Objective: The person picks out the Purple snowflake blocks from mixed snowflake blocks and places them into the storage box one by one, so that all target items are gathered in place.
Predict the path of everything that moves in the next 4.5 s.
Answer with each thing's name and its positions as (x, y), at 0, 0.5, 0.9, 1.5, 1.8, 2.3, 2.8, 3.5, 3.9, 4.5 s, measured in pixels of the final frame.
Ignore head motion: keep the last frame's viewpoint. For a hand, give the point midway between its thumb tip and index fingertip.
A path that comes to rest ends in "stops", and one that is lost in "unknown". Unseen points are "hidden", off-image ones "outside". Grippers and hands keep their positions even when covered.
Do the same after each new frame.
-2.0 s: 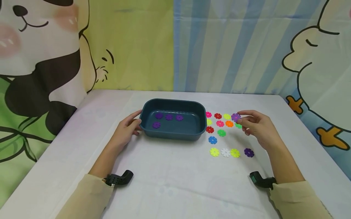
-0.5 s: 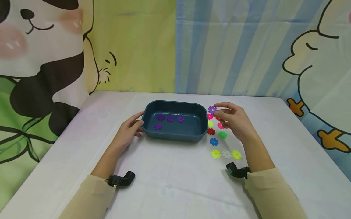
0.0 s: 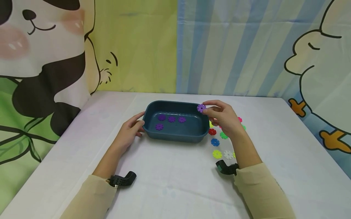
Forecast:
purple snowflake block: (201, 108) (191, 110) (183, 110) (172, 116) (170, 120) (170, 125) stops
right hand: (202, 107) (192, 108) (183, 108) (172, 115) (169, 119) (171, 124) (171, 126) (169, 118) (172, 116) (183, 112)

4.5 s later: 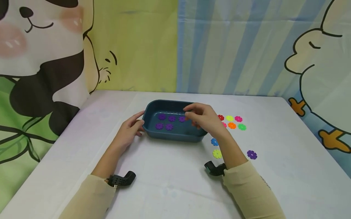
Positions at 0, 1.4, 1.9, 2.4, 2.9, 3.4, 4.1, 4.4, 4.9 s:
right hand: (184, 112) (206, 117) (217, 120) (227, 123) (236, 130) (242, 137) (248, 151) stops

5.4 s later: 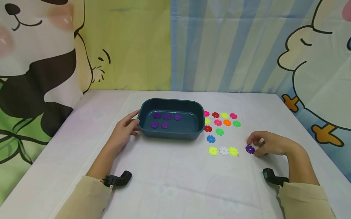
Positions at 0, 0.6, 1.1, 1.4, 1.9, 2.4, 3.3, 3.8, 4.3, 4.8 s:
purple snowflake block: (250, 149) (249, 148) (247, 148) (247, 147) (244, 137) (245, 132) (243, 123) (242, 118) (236, 113) (228, 110)
right hand: (250, 151) (249, 149) (247, 151) (247, 150) (240, 139) (242, 133) (241, 122) (241, 117) (235, 111) (228, 108)

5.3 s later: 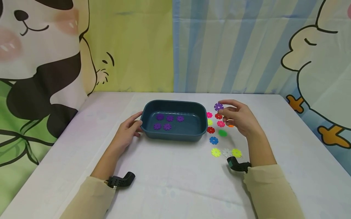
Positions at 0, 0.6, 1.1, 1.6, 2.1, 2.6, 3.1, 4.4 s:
purple snowflake block: (219, 107) (200, 106) (183, 110) (178, 117) (179, 125) stops
right hand: (218, 106) (200, 105) (183, 109) (176, 117) (178, 125) (178, 126) (177, 121) (203, 114)

